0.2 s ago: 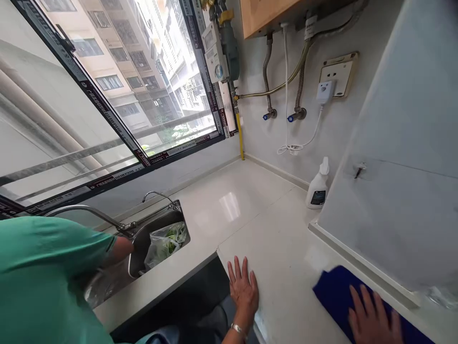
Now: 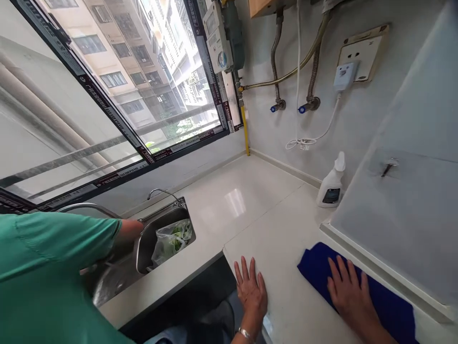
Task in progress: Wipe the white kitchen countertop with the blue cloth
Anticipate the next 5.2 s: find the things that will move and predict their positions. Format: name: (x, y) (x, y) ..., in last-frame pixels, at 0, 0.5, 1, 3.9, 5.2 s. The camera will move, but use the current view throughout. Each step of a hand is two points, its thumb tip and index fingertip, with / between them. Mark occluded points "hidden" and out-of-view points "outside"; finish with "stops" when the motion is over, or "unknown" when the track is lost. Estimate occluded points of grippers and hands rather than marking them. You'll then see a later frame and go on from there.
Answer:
blue cloth: (354, 294) (295, 247) (321, 307) outside outside
left hand: (258, 275)/(252, 259) (259, 276)/(252, 262) (262, 272)/(252, 258) outside outside
right hand: (332, 282)/(334, 259) (275, 238)/(275, 225) (293, 304)/(286, 279) outside outside

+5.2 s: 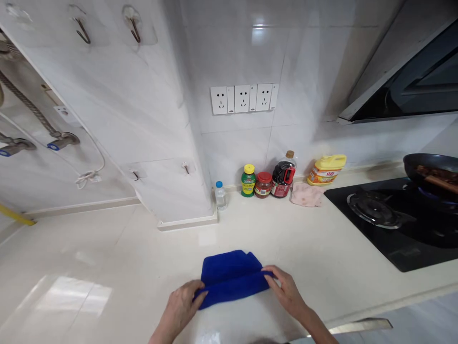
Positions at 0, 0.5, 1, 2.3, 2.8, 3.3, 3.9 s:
blue cloth: (232, 277) (231, 252) (233, 275) (262, 271) (311, 260) (315, 250) (229, 247)
left hand: (204, 289)/(205, 288) (198, 274)/(202, 269) (204, 274)/(206, 266) unknown
right hand: (266, 273)/(260, 272) (272, 260)/(265, 257) (262, 262)/(258, 254) (280, 274)/(272, 257) (323, 255)/(328, 244) (298, 249)/(299, 232) (218, 248)/(222, 234)

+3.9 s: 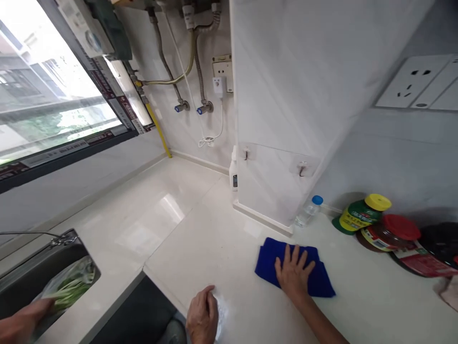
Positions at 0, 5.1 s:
blue cloth: (293, 268) (213, 186)
left hand: (209, 295)/(213, 288) (217, 183)/(216, 177)

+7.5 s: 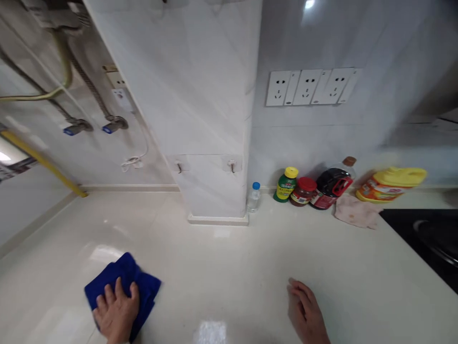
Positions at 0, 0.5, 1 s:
blue cloth: (122, 294) (206, 265) (315, 286)
left hand: (131, 281)/(118, 281) (214, 259)/(202, 247) (320, 291)/(325, 270)
right hand: (297, 301)/(289, 292) (300, 302)/(290, 290) (380, 322)/(368, 305)

